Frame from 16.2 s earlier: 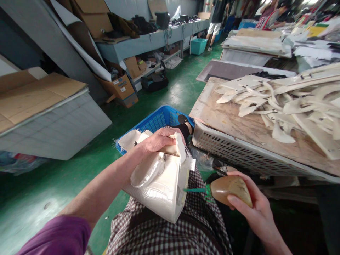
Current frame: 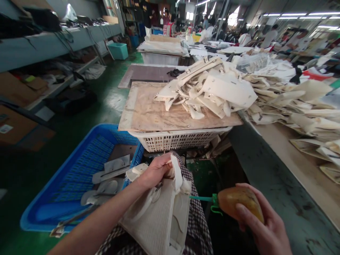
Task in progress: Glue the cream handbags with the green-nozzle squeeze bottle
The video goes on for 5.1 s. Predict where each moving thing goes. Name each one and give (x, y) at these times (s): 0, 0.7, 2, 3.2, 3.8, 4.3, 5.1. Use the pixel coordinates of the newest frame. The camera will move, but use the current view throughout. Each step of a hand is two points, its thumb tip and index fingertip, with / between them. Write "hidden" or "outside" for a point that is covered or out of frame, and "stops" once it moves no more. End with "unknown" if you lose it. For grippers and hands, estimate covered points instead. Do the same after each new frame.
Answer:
cream handbag: (158, 211) (159, 209) (160, 218) (161, 218) (161, 218) (162, 216) (138, 187)
green-nozzle glue squeeze bottle: (238, 203) (238, 203) (239, 226) (238, 213) (239, 233) (238, 243) (268, 221)
left hand: (176, 163)/(179, 169) (170, 166)/(175, 171) (180, 168)/(181, 176) (180, 168)/(178, 176) (180, 167)/(176, 176) (180, 167)/(176, 176) (156, 173)/(165, 175)
right hand: (238, 202)/(239, 188) (238, 200)/(237, 188) (236, 223)/(236, 204) (236, 211)/(241, 197) (237, 231)/(237, 208) (235, 245)/(234, 218) (271, 217)/(263, 205)

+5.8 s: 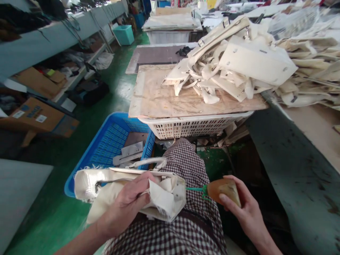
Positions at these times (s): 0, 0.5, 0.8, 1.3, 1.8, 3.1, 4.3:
cream handbag: (133, 193) (133, 192) (134, 192) (132, 194) (131, 195) (151, 167) (156, 162)
green-nozzle glue squeeze bottle: (222, 191) (217, 190) (216, 188) (216, 191) (218, 192) (246, 190) (226, 181)
left hand: (155, 188)/(157, 201) (153, 187)/(154, 196) (153, 187)/(153, 196) (150, 191)/(153, 200) (150, 195)/(151, 206) (171, 181)/(174, 183) (168, 176)/(171, 182)
right hand: (221, 194)/(225, 179) (216, 194)/(218, 178) (216, 192)/(219, 176) (216, 194)/(217, 178) (217, 195)/(219, 179) (248, 187)/(247, 178) (224, 180)/(230, 173)

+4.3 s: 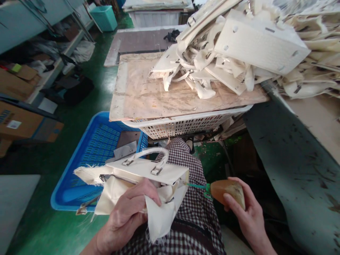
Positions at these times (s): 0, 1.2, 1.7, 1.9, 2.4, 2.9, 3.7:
green-nozzle glue squeeze bottle: (226, 193) (228, 206) (223, 203) (224, 201) (226, 200) (225, 206) (237, 211)
left hand: (154, 209)/(158, 215) (157, 208)/(163, 216) (157, 210)/(163, 214) (157, 209)/(163, 214) (158, 210)/(164, 215) (159, 211)/(166, 214) (160, 195)/(166, 203)
right hand: (224, 193)/(229, 181) (228, 204)/(225, 193) (223, 202)/(226, 190) (223, 200)/(228, 189) (224, 199)/(230, 188) (226, 201)/(226, 191) (246, 204)/(230, 196)

